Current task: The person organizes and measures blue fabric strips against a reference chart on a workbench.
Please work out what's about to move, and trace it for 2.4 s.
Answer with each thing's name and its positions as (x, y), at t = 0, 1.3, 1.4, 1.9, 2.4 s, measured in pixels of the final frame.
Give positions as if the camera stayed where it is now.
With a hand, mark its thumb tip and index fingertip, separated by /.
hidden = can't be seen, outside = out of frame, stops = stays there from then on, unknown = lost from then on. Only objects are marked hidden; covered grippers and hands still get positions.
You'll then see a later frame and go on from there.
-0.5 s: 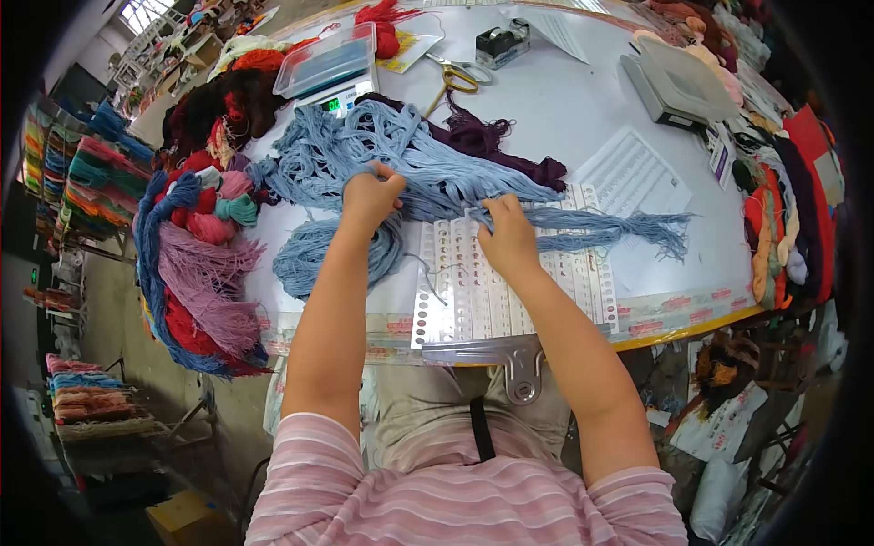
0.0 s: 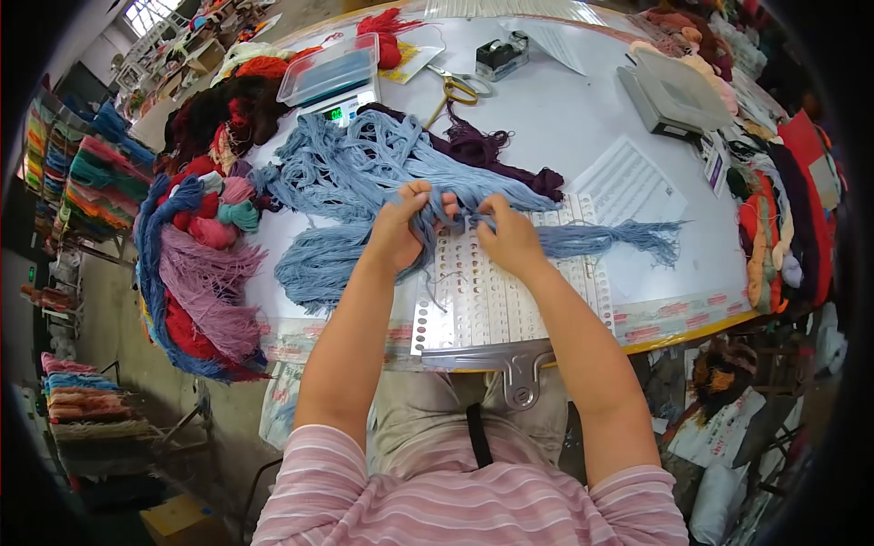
long light blue yarn bundle: (440, 218) (370, 227) (373, 225) (351, 208) (367, 212)
left hand: (425, 196)/(430, 190) (307, 214)/(314, 209) (319, 219)/(325, 222) (246, 186)/(257, 183) (243, 163)/(266, 138)
right hand: (486, 228)/(490, 209) (486, 212)/(491, 203) (485, 205)/(484, 202) (479, 229)/(482, 215) (474, 209)/(474, 207)

